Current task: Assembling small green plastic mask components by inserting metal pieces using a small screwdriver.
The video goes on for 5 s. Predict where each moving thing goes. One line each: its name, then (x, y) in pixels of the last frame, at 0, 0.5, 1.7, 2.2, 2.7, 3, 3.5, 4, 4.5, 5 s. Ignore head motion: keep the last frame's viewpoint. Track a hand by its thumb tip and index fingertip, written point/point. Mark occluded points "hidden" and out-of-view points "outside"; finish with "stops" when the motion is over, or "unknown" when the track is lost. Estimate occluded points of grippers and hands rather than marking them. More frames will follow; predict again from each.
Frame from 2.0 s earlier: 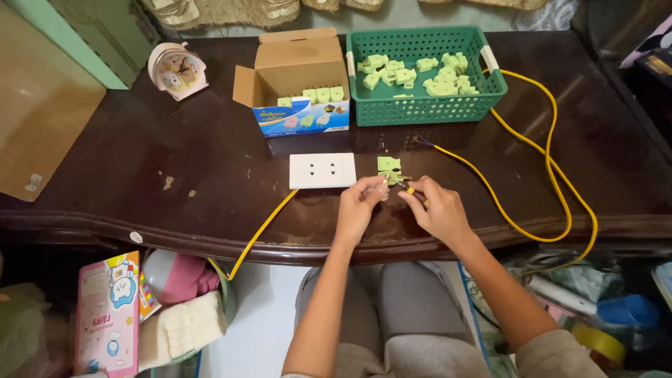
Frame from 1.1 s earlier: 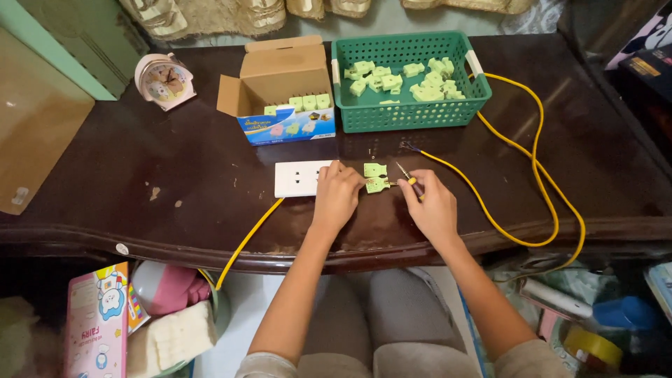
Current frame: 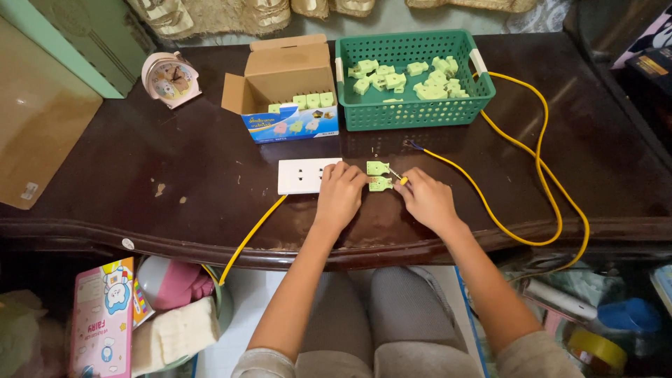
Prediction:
yellow and maroon screwdriver: (405, 183) (415, 180) (395, 196) (395, 191) (401, 194) (395, 187) (399, 196) (394, 185) (399, 195) (396, 186)
right hand: (399, 189)/(403, 182) (404, 183)/(410, 182) (383, 195)/(391, 185) (398, 181)/(391, 179) (384, 197)/(402, 186) (389, 187)/(390, 183) (385, 197)/(399, 184) (386, 187)/(387, 180) (387, 197)/(399, 185) (388, 188)/(389, 181)

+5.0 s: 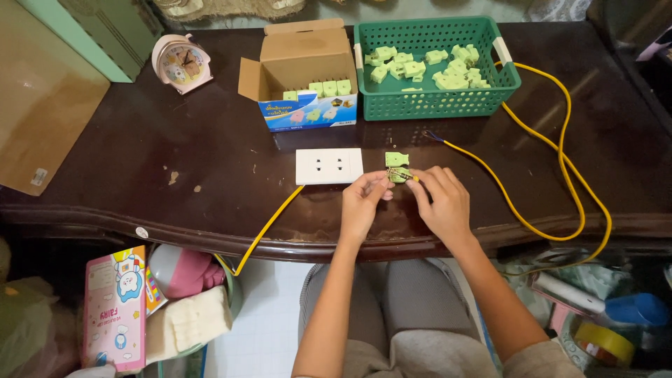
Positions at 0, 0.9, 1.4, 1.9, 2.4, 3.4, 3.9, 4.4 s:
yellow and maroon screwdriver: (417, 180) (419, 188) (421, 192) (419, 184) (420, 188) (416, 191) (419, 191) (439, 175)
right hand: (408, 181)/(409, 175) (403, 187)/(413, 180) (400, 191)/(418, 162) (405, 187)/(414, 179) (404, 187)/(413, 168) (415, 181)/(416, 192) (419, 178)/(423, 198) (431, 166)/(438, 173)

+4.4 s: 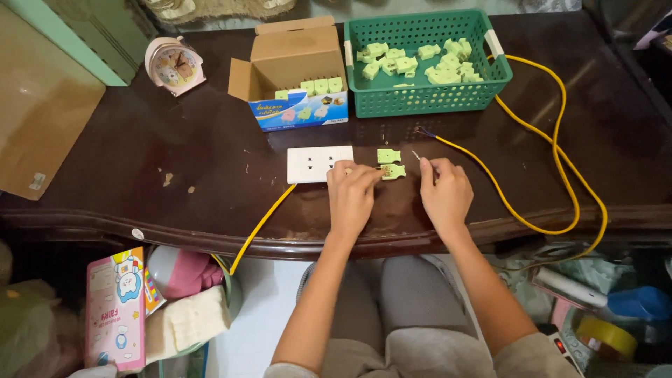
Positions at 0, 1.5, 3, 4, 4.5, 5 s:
yellow and maroon screwdriver: (430, 171) (443, 179) stops
green plug base with metal prongs: (392, 171) (386, 175) (386, 172) (395, 171) (394, 171) (399, 154)
green plastic plug cover: (388, 155) (386, 158) (386, 171) (397, 170) (395, 170) (399, 153)
left hand: (379, 177)/(385, 175) (387, 184)/(381, 179) (369, 161)/(374, 152) (395, 173)/(389, 176) (394, 172)/(384, 172) (405, 170)/(397, 153)
right hand: (425, 162)/(431, 169) (386, 165)/(388, 155) (388, 177)/(390, 161) (401, 170)/(399, 154) (403, 171)/(399, 157) (413, 161)/(404, 150)

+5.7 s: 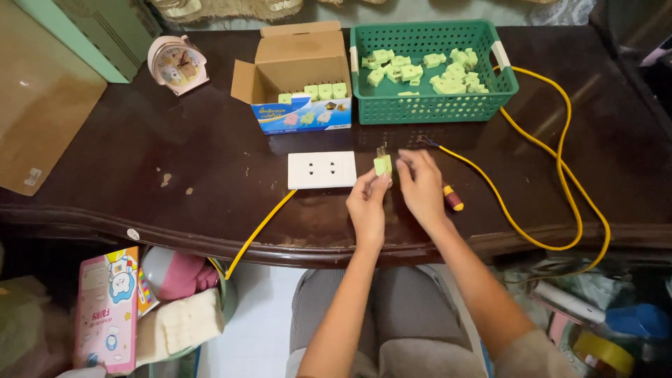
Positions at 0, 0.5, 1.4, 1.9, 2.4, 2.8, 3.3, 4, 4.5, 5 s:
yellow and maroon screwdriver: (447, 192) (447, 192) (447, 192) (442, 184) (403, 207) (403, 205) (404, 207) (387, 209) (381, 205) (382, 201)
green plug base with metal prongs: (383, 166) (377, 168) (384, 170) (382, 172) (379, 173) (379, 174) (382, 174) (360, 184) stops
green plastic plug cover: (383, 166) (377, 168) (384, 170) (382, 172) (379, 173) (379, 174) (382, 174) (362, 185) stops
left hand: (386, 177)/(380, 166) (378, 176)/(376, 168) (382, 179)/(386, 175) (379, 179)/(380, 172) (376, 179)/(377, 171) (376, 181)/(377, 172) (378, 182)/(379, 173) (361, 190)/(359, 180) stops
right hand: (398, 161)/(398, 151) (383, 149)/(387, 149) (386, 189)/(382, 175) (441, 190)/(450, 180) (393, 205)/(405, 194) (396, 200)/(403, 196) (392, 203)/(409, 189) (379, 208)/(392, 194) (370, 204)/(373, 180) (379, 203)/(382, 192)

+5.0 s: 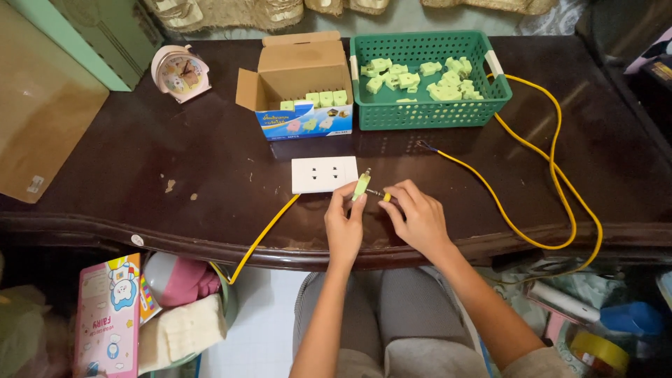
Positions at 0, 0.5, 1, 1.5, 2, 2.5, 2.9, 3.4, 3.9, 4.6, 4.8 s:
yellow and maroon screwdriver: (391, 198) (394, 208) (391, 196) (393, 208) (391, 202) (398, 221) (395, 209) (394, 210) (389, 212) (386, 209) (383, 211)
right hand: (383, 203)/(386, 193) (381, 214)/(387, 191) (383, 199)/(383, 192) (385, 211)/(392, 196) (385, 200)/(386, 196) (385, 197)/(381, 214) (382, 210)/(392, 206) (379, 211)/(392, 207) (379, 212)/(389, 210) (377, 205)/(382, 210) (376, 203)/(377, 216)

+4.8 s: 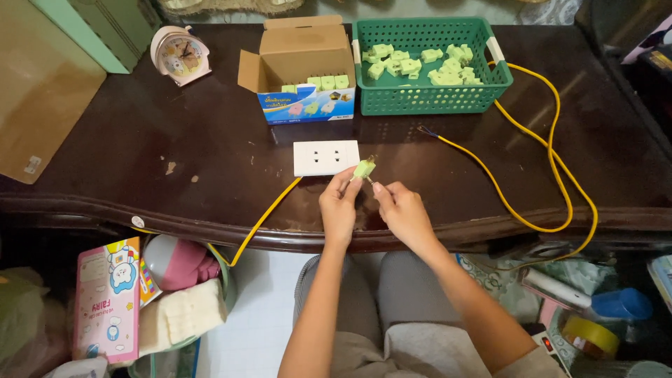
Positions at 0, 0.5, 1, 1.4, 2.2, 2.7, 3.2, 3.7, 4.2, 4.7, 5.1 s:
yellow and maroon screwdriver: (383, 194) (386, 210) (387, 207) (384, 211) (402, 177) (400, 177) (418, 170) stops
green plug base with metal prongs: (363, 169) (364, 169) (364, 171) (360, 170) (387, 192) (387, 194) (376, 167) (286, 36) (283, 77) (285, 83) (287, 89)
green plastic plug cover: (363, 170) (364, 170) (364, 172) (360, 170) (387, 192) (387, 194) (376, 167) (286, 36) (283, 77) (285, 83) (287, 89)
left hand: (359, 178)/(357, 165) (358, 179)/(357, 165) (358, 180)/(358, 166) (350, 178)/(352, 165) (398, 208)/(385, 176) (394, 210)/(384, 183) (381, 192)/(368, 162) (282, 60)/(277, 28) (278, 99)/(280, 70) (287, 87)/(296, 81) (308, 26)/(320, 27)
right hand: (376, 187)/(377, 201) (367, 191)/(369, 200) (381, 178)/(370, 206) (371, 185)/(363, 205) (381, 182)/(390, 188) (380, 183)/(390, 190) (407, 158)/(401, 168) stops

